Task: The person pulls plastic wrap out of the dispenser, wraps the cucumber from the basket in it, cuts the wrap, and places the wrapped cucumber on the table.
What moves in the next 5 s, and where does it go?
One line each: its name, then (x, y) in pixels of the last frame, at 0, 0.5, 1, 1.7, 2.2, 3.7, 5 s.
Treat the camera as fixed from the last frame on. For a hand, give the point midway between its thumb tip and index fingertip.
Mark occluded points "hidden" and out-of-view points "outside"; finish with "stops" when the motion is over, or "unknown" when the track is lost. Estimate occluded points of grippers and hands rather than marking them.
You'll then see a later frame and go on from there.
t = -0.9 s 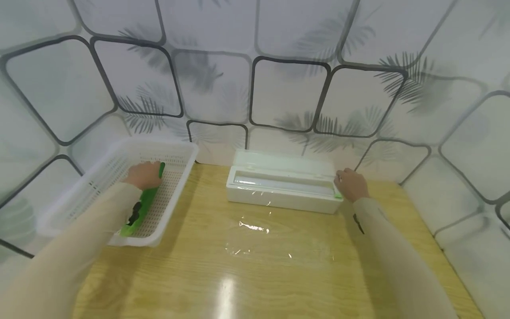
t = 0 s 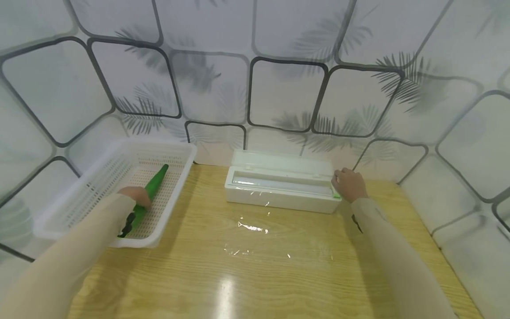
green cucumber: (146, 197) (143, 186) (161, 163) (265, 188) (278, 207) (281, 247) (280, 247)
left hand: (146, 208) (142, 191) (166, 163) (256, 181) (263, 201) (267, 242) (271, 242)
right hand: (336, 177) (336, 176) (334, 165) (296, 187) (307, 208) (321, 251) (321, 250)

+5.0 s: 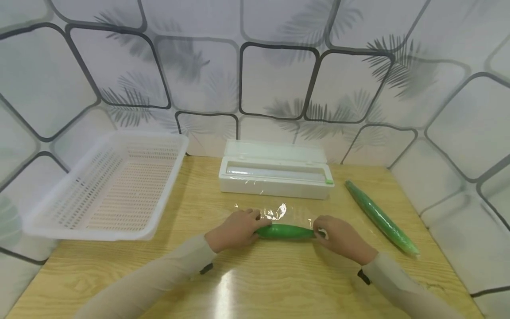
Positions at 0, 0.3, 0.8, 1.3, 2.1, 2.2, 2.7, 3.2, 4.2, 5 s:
green cucumber: (276, 232) (275, 230) (278, 229) (279, 227) (276, 225) (276, 225) (274, 224) (276, 224) (275, 219) (275, 218)
clear plastic wrap sheet: (276, 215) (275, 214) (277, 212) (277, 211) (276, 208) (276, 208) (275, 207) stops
left hand: (266, 229) (265, 232) (262, 227) (263, 220) (263, 217) (262, 217) (253, 210) (260, 223) (259, 218) (261, 215)
right hand: (315, 234) (316, 232) (315, 225) (314, 220) (283, 227) (283, 224) (285, 224) (285, 223) (286, 219) (288, 219)

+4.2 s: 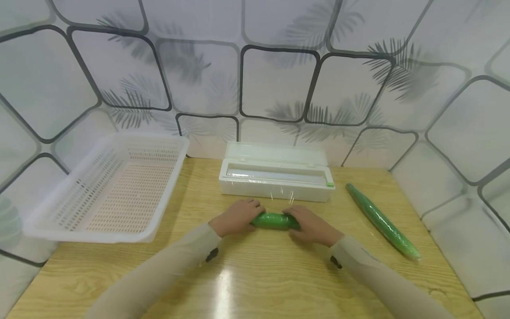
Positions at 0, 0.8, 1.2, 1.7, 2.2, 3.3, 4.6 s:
green cucumber: (276, 222) (275, 220) (275, 219) (276, 217) (275, 215) (275, 211) (274, 204)
left hand: (259, 220) (261, 218) (258, 218) (256, 215) (256, 213) (254, 208) (248, 201)
right hand: (286, 221) (289, 221) (292, 220) (294, 219) (294, 217) (295, 212) (299, 205)

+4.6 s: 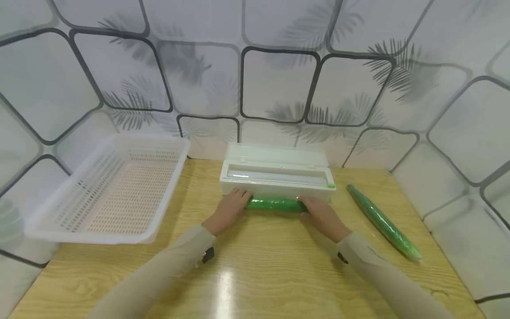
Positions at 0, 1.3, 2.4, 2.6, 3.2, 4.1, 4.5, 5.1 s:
left hand: (249, 202) (247, 200) (243, 198) (243, 198) (242, 205) (251, 199) (294, 187) (328, 185)
right hand: (300, 207) (301, 201) (301, 207) (301, 208) (301, 209) (314, 199) (320, 184) (320, 186)

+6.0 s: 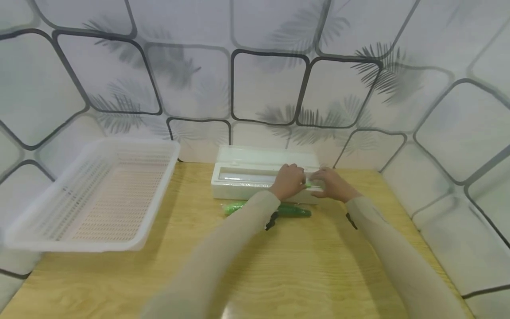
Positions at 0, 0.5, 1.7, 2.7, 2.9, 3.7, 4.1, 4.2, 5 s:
green cucumber: (276, 210) (276, 210) (276, 210) (276, 210) (276, 210) (276, 210) (263, 207) (262, 207) (266, 227)
clear plastic wrap sheet: (285, 206) (285, 206) (285, 206) (285, 206) (285, 206) (285, 206) (265, 199) (264, 200) (270, 216)
small green slide cutter: (308, 186) (285, 184) (266, 183) hidden hidden hidden (214, 180) stops
left hand: (305, 186) (283, 185) (263, 184) (242, 178) (235, 178) (217, 176) (250, 201) (253, 206) (246, 227)

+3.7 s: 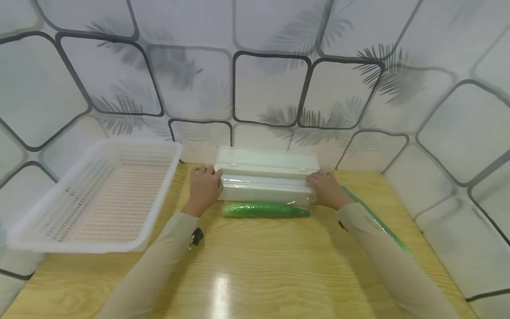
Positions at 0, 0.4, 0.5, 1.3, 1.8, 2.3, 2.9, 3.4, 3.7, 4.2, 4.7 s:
green cucumber: (265, 211) (265, 210) (264, 211) (268, 230) (266, 238) (265, 235) (265, 233) (264, 229) stops
clear plastic wrap sheet: (266, 204) (267, 204) (267, 205) (272, 219) (267, 228) stops
left hand: (218, 177) (252, 202) (254, 207) (248, 228) (246, 236) (252, 233) (248, 232) (249, 223) (247, 220) stops
right hand: (307, 189) (307, 189) (308, 189) (312, 190) (292, 228) (287, 233) (287, 232) (284, 227) stops

